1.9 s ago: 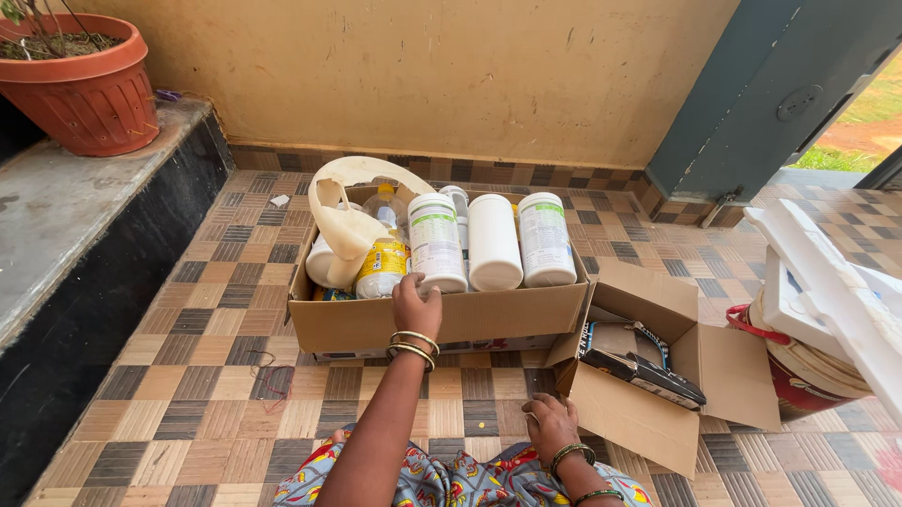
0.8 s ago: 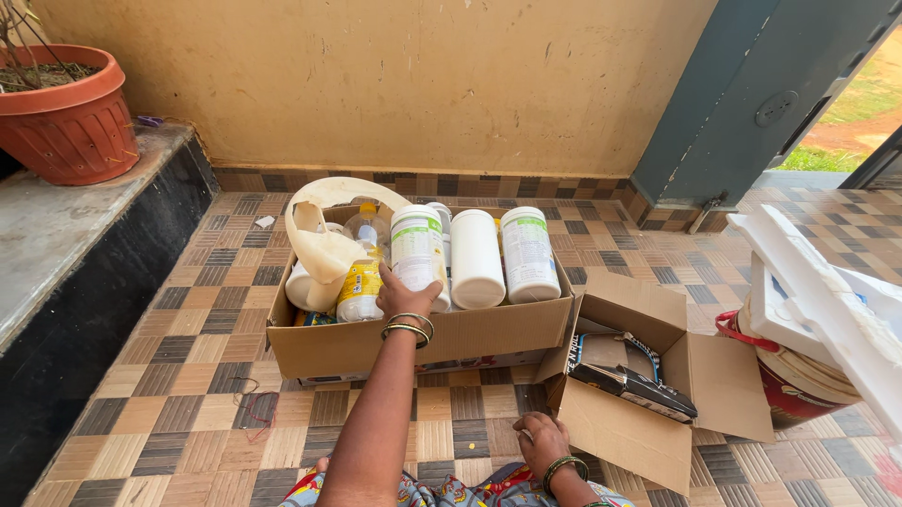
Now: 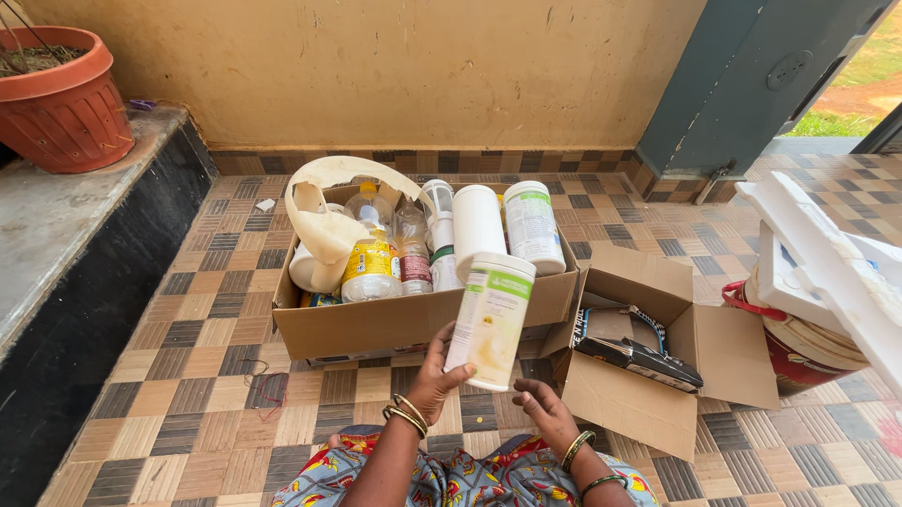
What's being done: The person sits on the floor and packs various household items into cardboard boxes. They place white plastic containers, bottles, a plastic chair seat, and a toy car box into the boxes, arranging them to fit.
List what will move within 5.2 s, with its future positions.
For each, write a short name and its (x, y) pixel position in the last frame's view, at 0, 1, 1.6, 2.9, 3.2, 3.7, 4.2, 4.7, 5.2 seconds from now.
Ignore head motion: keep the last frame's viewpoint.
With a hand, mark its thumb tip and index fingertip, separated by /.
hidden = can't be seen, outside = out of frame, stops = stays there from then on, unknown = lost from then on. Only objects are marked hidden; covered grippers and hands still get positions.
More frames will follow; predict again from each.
white canister with green label: (490, 321) (585, 342) (584, 363) (509, 352) (473, 266) (430, 208) (410, 239) stops
white canister with green label: (533, 227) (533, 227) (533, 227) (533, 227) (533, 227) (533, 227) (533, 227) (526, 230) (535, 253)
large cardboard box: (426, 287) (426, 287) (426, 287) (426, 287) (426, 287) (426, 287) (422, 288) (417, 295) (414, 304)
left hand: (473, 368)/(457, 322) (556, 355)/(528, 301) (561, 400)/(536, 336) (465, 387)/(488, 342) (464, 337)/(413, 289) (437, 243)/(398, 220) (459, 311)/(453, 282) (441, 313)/(444, 306) (459, 322)/(448, 317)
right hand: (523, 395)/(518, 381) (562, 397)/(576, 361) (577, 423)/(548, 378) (559, 401)/(558, 358) (537, 402)/(531, 372) (528, 407)/(520, 385) (531, 384)/(529, 363) (526, 266)/(555, 251) (516, 277)/(568, 253)

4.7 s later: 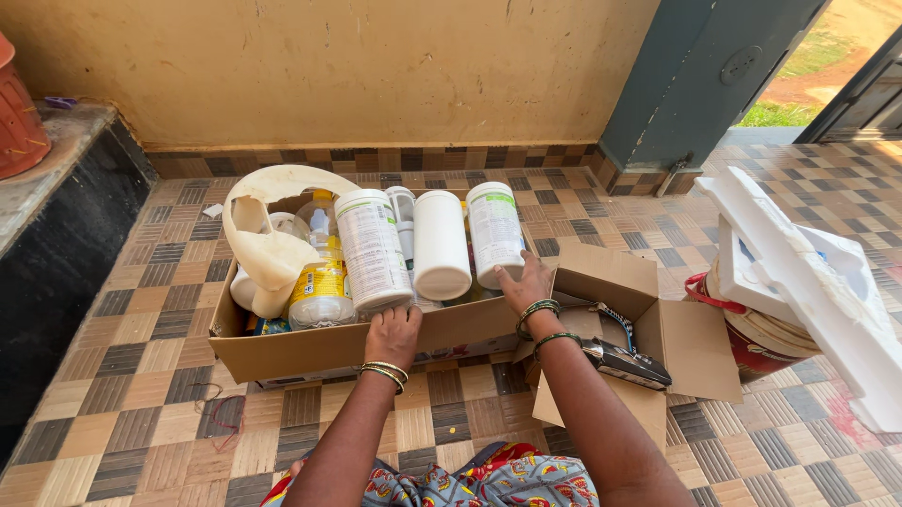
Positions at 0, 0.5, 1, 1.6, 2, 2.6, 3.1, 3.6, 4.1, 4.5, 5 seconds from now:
plain white canister: (441, 245) (441, 245) (441, 244) (419, 231) (294, 216) (325, 225) (326, 234) stops
white canister with green label: (496, 234) (506, 257) (502, 259) (504, 256) (515, 251) (524, 249) (521, 250) (521, 250) (486, 240) (437, 249) (426, 254)
yellow bottle with red label: hidden hidden hidden (464, 271) (464, 271) (464, 271) (464, 271) (464, 271) (464, 271) (464, 271) (478, 252)
left hand: (410, 324)/(413, 316) (428, 336)/(416, 331) (482, 282)/(432, 232) (433, 264)/(376, 222) (338, 258)/(291, 217) (374, 252)/(354, 236) (462, 300)/(462, 282) (451, 300)/(452, 281) (469, 305)/(437, 259) (471, 310)/(395, 266) (471, 310)/(394, 266)
right hand: (497, 271)/(526, 253) (487, 282)/(539, 254) (490, 288)/(538, 258) (498, 285)/(544, 258) (512, 278)/(553, 260) (524, 275)/(555, 263) (523, 279)/(553, 263) (522, 282)/(553, 265) (497, 281)/(517, 254) (496, 278)/(490, 268) (459, 292)/(487, 274)

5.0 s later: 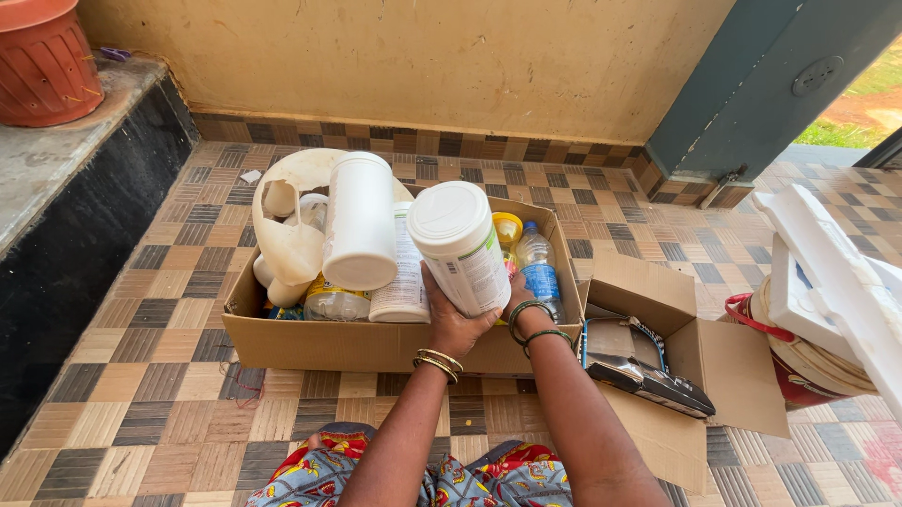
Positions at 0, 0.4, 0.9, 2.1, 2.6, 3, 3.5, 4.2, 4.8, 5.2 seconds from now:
white canister with green label: (459, 249) (451, 249) (450, 250) (453, 247) (453, 244) (453, 246) (460, 243) (627, 332) (666, 324) (654, 336)
yellow bottle with red label: (507, 251) (501, 248) (519, 237) (657, 306) (616, 321) (603, 322) (602, 319) (606, 317) stops
left hand: (499, 311)/(424, 258) (494, 311)/(425, 259) (494, 311)/(427, 260) (488, 313)/(418, 255) (486, 313)/(421, 255) (487, 313)/(424, 257) (488, 317)/(429, 253) (608, 413)/(575, 309) (521, 300)/(513, 277) (512, 292)/(506, 276)
right hand: (482, 290)/(512, 273) (483, 269)/(518, 263) (533, 261)/(537, 253) (633, 353)/(684, 340) (601, 351)/(635, 347) (588, 327)/(637, 302) (579, 318)/(626, 294) (603, 369)/(682, 309) (647, 323)/(708, 302) (626, 342)/(693, 318)

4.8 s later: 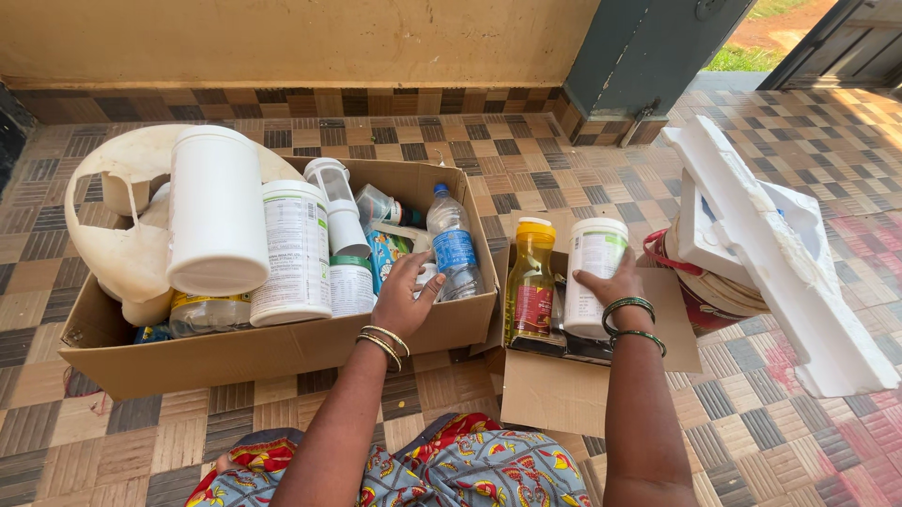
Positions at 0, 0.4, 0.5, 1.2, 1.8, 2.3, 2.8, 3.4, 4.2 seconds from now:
clear plastic jar: (376, 206) (376, 206) (376, 206) (376, 206) (376, 206) (376, 206) (376, 206) (376, 206) (423, 200)
left hand: (441, 278)/(431, 253) (431, 271)/(425, 253) (430, 270)/(424, 254) (445, 289)/(437, 266) (437, 315)/(451, 300) (404, 345)/(414, 312) (378, 361)/(388, 325) (377, 347)/(384, 316) (410, 309)/(393, 271)
right hand: (577, 278)/(633, 248) (560, 298)/(621, 265) (558, 298)/(620, 264) (572, 289)/(588, 268) (479, 312)/(505, 281) (476, 321)/(504, 286) (479, 276)/(490, 255) (403, 220)/(406, 217) (467, 186)/(450, 201)

